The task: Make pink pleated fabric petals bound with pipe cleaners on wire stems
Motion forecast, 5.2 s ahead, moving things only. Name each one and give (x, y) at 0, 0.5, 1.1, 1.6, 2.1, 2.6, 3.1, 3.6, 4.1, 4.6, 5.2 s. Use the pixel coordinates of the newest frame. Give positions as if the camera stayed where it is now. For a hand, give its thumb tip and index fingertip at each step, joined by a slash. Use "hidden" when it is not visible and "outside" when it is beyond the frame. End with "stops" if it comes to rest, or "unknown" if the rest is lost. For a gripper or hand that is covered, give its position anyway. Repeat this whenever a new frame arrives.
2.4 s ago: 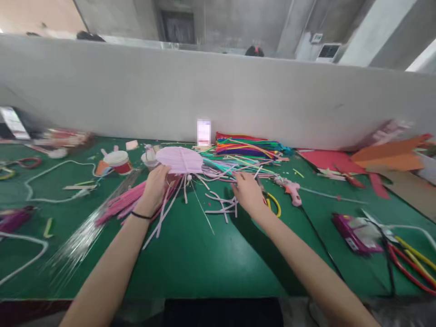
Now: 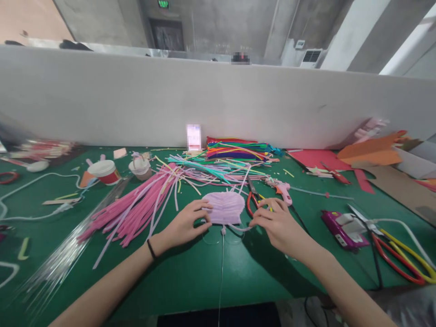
lilac pleated petal on wire stem: (223, 207) (223, 207) (224, 206) (222, 204) (224, 205) (223, 206) (223, 207) (222, 204) (222, 199) stops
short lilac pipe cleaner: (238, 228) (231, 226) (226, 224) (229, 223) (230, 223) (223, 224) (223, 223) (220, 220) (220, 212) hidden hidden
left hand: (210, 225)/(210, 227) (212, 226)/(215, 227) (213, 227)/(220, 224) (213, 227)/(219, 223) (207, 220)/(212, 219) (209, 225)/(210, 214) (209, 223)/(209, 224) (211, 212)/(212, 215) (219, 209)/(221, 213) stops
right hand: (267, 223)/(251, 229) (259, 219)/(245, 221) (243, 222)/(231, 226) (244, 220)/(243, 222) (251, 216)/(247, 219) (245, 214)/(242, 217) (240, 221)/(236, 222) (226, 221)/(224, 221) (221, 215)/(219, 218) (221, 216)/(218, 220) (223, 210)/(221, 209)

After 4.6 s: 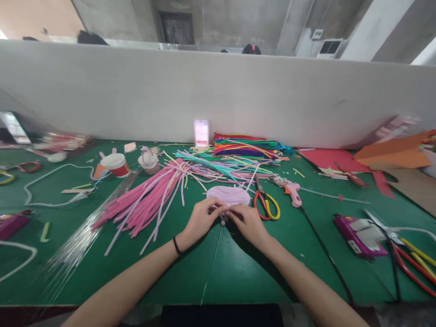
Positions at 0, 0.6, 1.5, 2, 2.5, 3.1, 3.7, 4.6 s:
lilac pleated petal on wire stem: (228, 196) (227, 195) (226, 191) (227, 188) (225, 171) (213, 175) stops
short lilac pipe cleaner: hidden hidden (225, 201) (225, 197) (220, 190) (218, 194) (215, 196) (213, 195)
left hand: (227, 208)/(227, 211) (225, 208)/(227, 208) (205, 198)/(204, 199) (206, 195)/(203, 198) (206, 195)/(203, 193) (214, 197)/(214, 191) stops
right hand: (227, 213)/(223, 216) (228, 207)/(227, 206) (247, 200)/(246, 202) (247, 198)/(245, 200) (234, 189)/(244, 187) (230, 194)/(236, 185) (225, 194)/(221, 198) (226, 197)/(225, 196)

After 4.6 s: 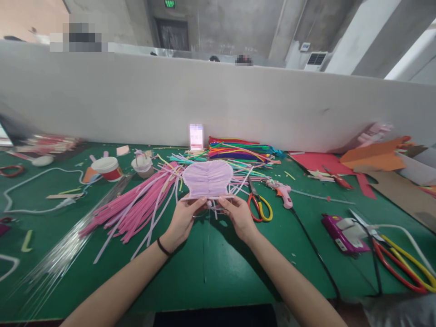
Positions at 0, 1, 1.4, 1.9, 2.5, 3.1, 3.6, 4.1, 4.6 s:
lilac pleated petal on wire stem: (208, 178) (208, 179) (211, 180) (210, 179) (209, 179) (207, 180) (201, 188) stops
short lilac pipe cleaner: (208, 198) (208, 199) (210, 200) (210, 198) (209, 198) (209, 200) (209, 211) (212, 212) (215, 211)
left hand: (208, 199)/(207, 196) (209, 201)/(208, 197) (210, 201)/(208, 197) (209, 201)/(208, 196) (209, 200)/(207, 196) (190, 191)/(207, 191) (212, 206)/(213, 198) (213, 205)/(212, 197) (215, 211)/(213, 193)
right hand: (221, 200)/(219, 199) (221, 199)/(223, 202) (217, 202)/(218, 203) (222, 199)/(224, 199) (224, 197)/(226, 199) (231, 196)/(230, 195) (224, 203)/(224, 200) (218, 208)/(221, 211) (220, 205)/(224, 208)

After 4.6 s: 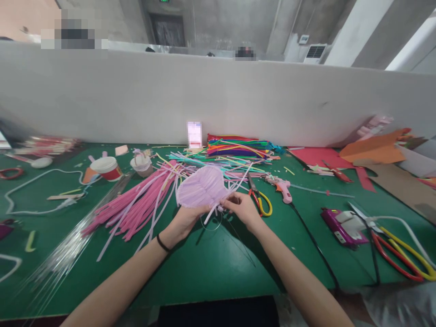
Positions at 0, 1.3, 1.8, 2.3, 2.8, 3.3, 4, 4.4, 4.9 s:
short lilac pipe cleaner: (215, 207) (214, 206) (212, 206) (210, 207) (209, 210) stops
left hand: (215, 207)/(212, 190) (215, 206)/(215, 194) (215, 206)/(218, 197) (212, 207)/(216, 201) (213, 206)/(217, 198) (213, 204)/(215, 190) (213, 205)/(217, 197) (213, 205)/(217, 199) (208, 197)/(210, 198)
right hand: (220, 202)/(224, 204) (227, 196)/(227, 188) (238, 187)/(228, 187) (231, 192)/(227, 190) (228, 196)/(227, 195) (229, 193)/(226, 198) (227, 195)/(226, 203) (223, 199)/(221, 206) (219, 200)/(217, 205)

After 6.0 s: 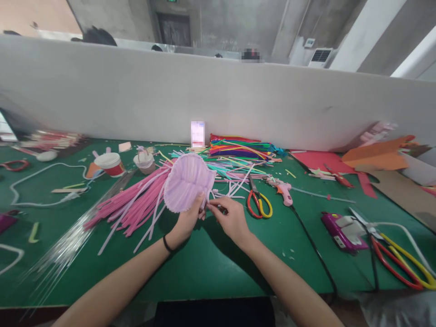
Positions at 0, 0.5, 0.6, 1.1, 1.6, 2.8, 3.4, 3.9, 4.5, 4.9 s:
lilac pleated petal on wire stem: (189, 183) (189, 182) (190, 184) (192, 178) (216, 185) (228, 182) (227, 184) (226, 183) (227, 183) (218, 187)
short lilac pipe cleaner: (207, 197) (209, 198) (211, 198) (202, 200) (214, 205) (218, 204) (220, 204) (219, 201) (220, 203) (213, 209)
left hand: (203, 194)/(203, 211) (205, 195)/(205, 213) (208, 199)/(207, 218) (202, 189)/(208, 201) (213, 203)/(212, 210) (204, 197)/(201, 203) (212, 199)/(204, 202) (212, 201)/(200, 200) (212, 199)/(211, 204) (203, 191)/(210, 196)
right hand: (209, 207)/(205, 205) (211, 201)/(213, 201) (210, 202)/(215, 204) (235, 188)/(233, 184) (229, 194)/(224, 198) (223, 203)/(224, 194) (219, 203)/(220, 196) (219, 203)/(220, 195) (220, 203)/(222, 195) (226, 203)/(225, 197)

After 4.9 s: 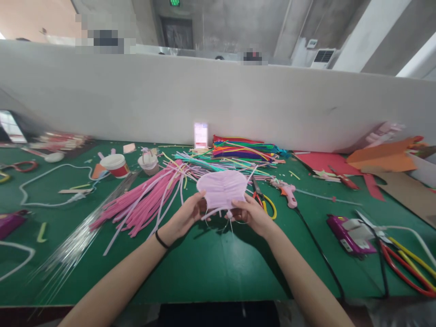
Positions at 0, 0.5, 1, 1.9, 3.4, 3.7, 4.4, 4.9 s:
lilac pleated petal on wire stem: (222, 188) (195, 178) (198, 230) (188, 239) stops
short lilac pipe cleaner: (217, 210) (211, 191) (216, 213) (213, 223) (209, 224) stops
left hand: (207, 192)/(215, 198) (197, 186)/(200, 193) (228, 326)/outside (209, 246)/(216, 224) (208, 248)/(215, 227) (207, 247)/(216, 228) (207, 247)/(218, 227) (205, 246)/(212, 225)
right hand: (231, 204)/(229, 198) (217, 216)/(212, 202) (222, 219)/(222, 223) (223, 229)/(224, 232) (220, 225)/(221, 226) (223, 226)/(222, 228) (216, 221)/(216, 225) (214, 225)/(216, 225)

